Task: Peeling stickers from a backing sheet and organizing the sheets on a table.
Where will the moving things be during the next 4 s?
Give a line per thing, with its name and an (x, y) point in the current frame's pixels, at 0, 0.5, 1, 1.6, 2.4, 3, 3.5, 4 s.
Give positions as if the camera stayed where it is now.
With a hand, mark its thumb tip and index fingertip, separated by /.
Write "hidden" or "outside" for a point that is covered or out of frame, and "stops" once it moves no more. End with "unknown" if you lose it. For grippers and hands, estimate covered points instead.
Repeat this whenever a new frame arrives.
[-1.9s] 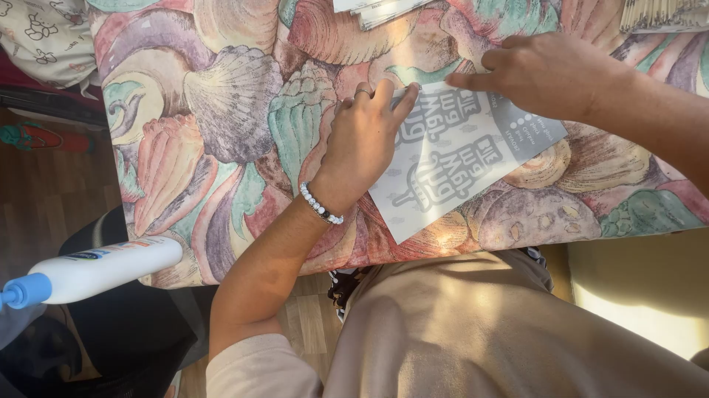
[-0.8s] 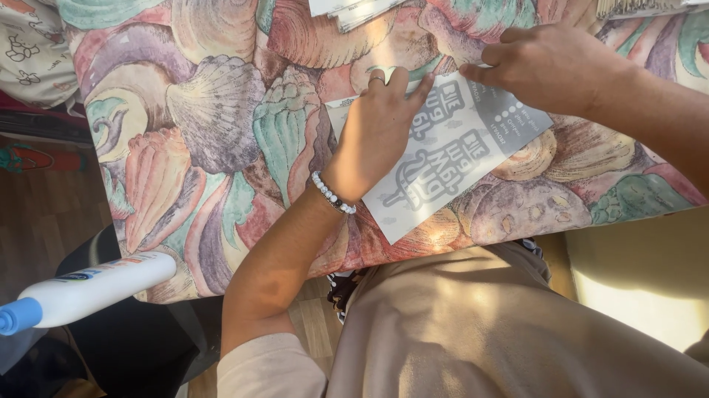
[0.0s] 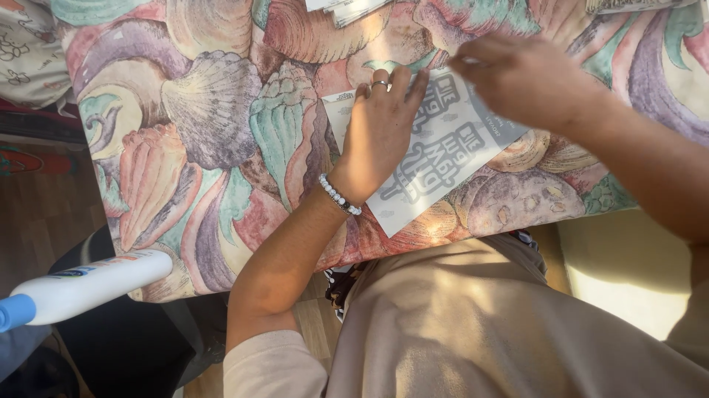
printed shawarma wrapper sheet: (432, 139) (425, 139) (424, 139) (422, 139) (482, 75) (436, 33) (438, 52) (439, 65)
left hand: (401, 111)/(423, 68) (352, 118)/(367, 83) (356, 121)/(376, 82) (364, 120)/(380, 84) (428, 65)/(420, 58) (371, 65)/(381, 49) (292, 93)/(338, 29) (344, 71)/(346, 60)
right hand: (471, 70)/(448, 74) (508, 55)/(502, 58) (492, 69)/(480, 84) (446, 78)/(439, 98) outside (456, 28)/(467, 12) unknown

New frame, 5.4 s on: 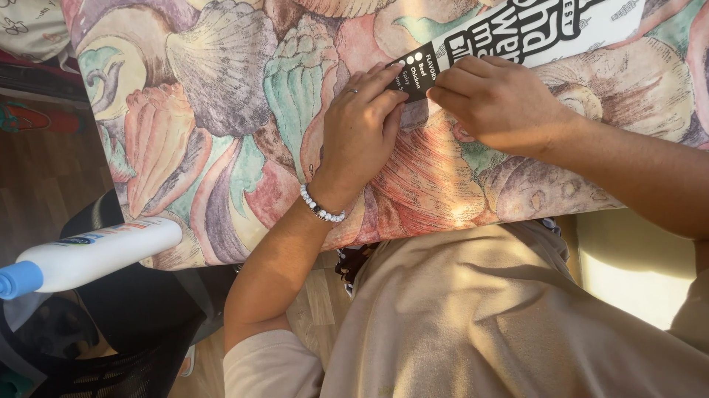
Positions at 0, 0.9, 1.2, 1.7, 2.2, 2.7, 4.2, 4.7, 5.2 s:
printed shawarma wrapper sheet: (510, 46) (509, 44) (508, 42) (510, 42) (502, 45) (503, 42) (487, 41) (508, 34) (509, 35)
left hand: (399, 100)/(406, 97) (385, 100)/(402, 101) (385, 101)/(404, 100) (387, 106)/(402, 101) (396, 103)/(405, 102) (394, 103)/(405, 99) (408, 92)/(429, 77) (415, 101)/(456, 78) (408, 96)/(438, 92)
right hand: (451, 94)/(437, 92) (449, 96)/(437, 90) (448, 87)/(456, 93) (482, 86)/(468, 82) (529, 64)/(519, 71) (544, 58)/(535, 61) (512, 1)/(511, 12) (527, 50)/(517, 56) (586, 48)/(562, 56)

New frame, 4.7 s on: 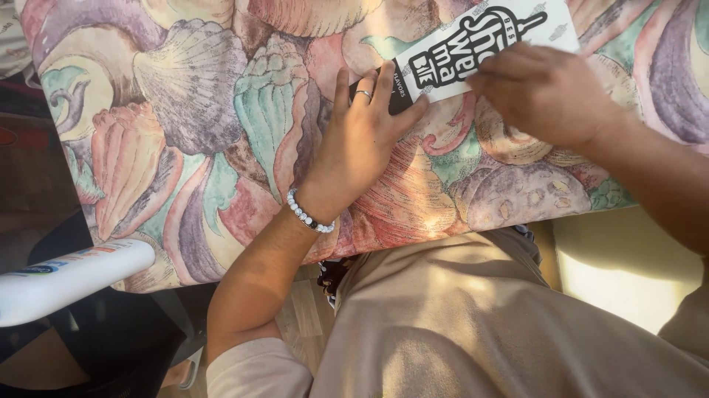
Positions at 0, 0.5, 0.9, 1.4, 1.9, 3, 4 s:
printed shawarma wrapper sheet: (471, 55) (474, 59) (476, 59) (479, 54) (488, 55) (466, 60) (482, 58)
left hand: (387, 119)/(425, 97) (380, 115)/(408, 110) (387, 109)/(406, 105) (384, 107)/(408, 97) (385, 111)/(439, 92) (368, 109)/(388, 79) (410, 112)/(410, 84)
right hand: (490, 70)/(482, 75) (544, 67)/(523, 75) (536, 67)/(529, 81) (432, 57)/(414, 45) unknown

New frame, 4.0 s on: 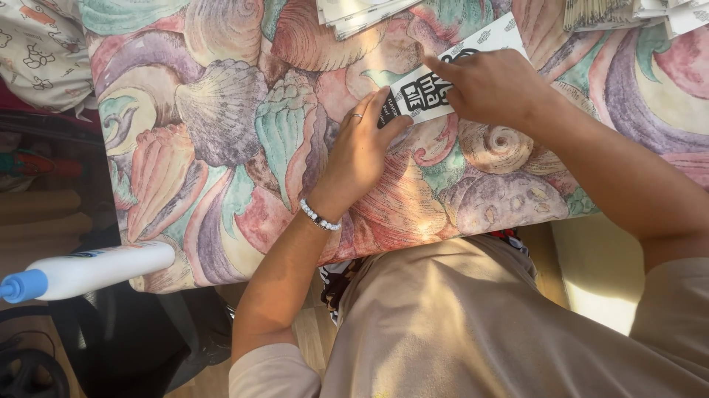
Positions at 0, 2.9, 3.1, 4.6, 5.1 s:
printed shawarma wrapper sheet: (454, 80) outside outside hidden hidden
stack of printed wrapper sheets: (366, 12) outside outside (359, 1) outside
left hand: (401, 128)/(401, 106) (340, 25)/(338, 12) (334, 17)/(337, 14) (325, 12)/(310, 3) (323, 1)/outside
right hand: (454, 84)/(430, 59) outside (355, 22)/(365, 7) unknown

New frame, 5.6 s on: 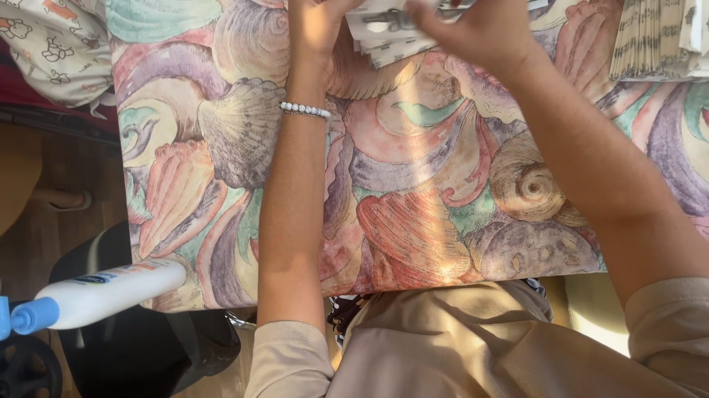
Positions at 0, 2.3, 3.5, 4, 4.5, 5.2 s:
stack of printed wrapper sheets: (415, 9) (439, 47) (443, 106) (442, 98) (448, 84) (446, 80)
left hand: outside/(333, 3) (380, 100)/(389, 86) (364, 116)/(358, 99) (359, 115)/(352, 91) (358, 118)/(357, 99) (364, 119)/(360, 105)

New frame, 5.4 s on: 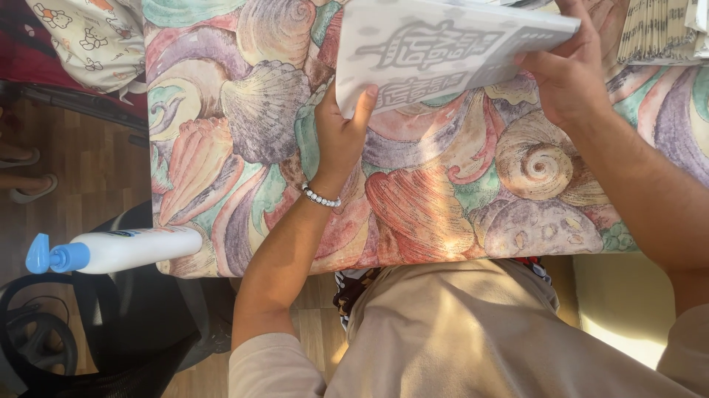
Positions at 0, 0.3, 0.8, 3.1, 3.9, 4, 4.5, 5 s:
stack of printed wrapper sheets: (449, 53) (445, 57) (442, 53) (389, 13) stops
printed shawarma wrapper sheet: hidden hidden hidden (466, 110) (458, 159) stops
left hand: (372, 87)/(370, 76) (371, 89)/(369, 83) (358, 85)/(359, 76) (380, 138)/(387, 142) (388, 96)/(391, 102) (387, 94)/(390, 103) (380, 108)/(386, 103) (380, 108)/(388, 108)
right hand: (512, 64)/outside (503, 65)/(528, 4) (500, 67)/(526, 19) (489, 40)/(482, 42) (450, 90)/(445, 98) (450, 92)/(447, 98) (461, 106)/(436, 98) (466, 102)/(425, 104)

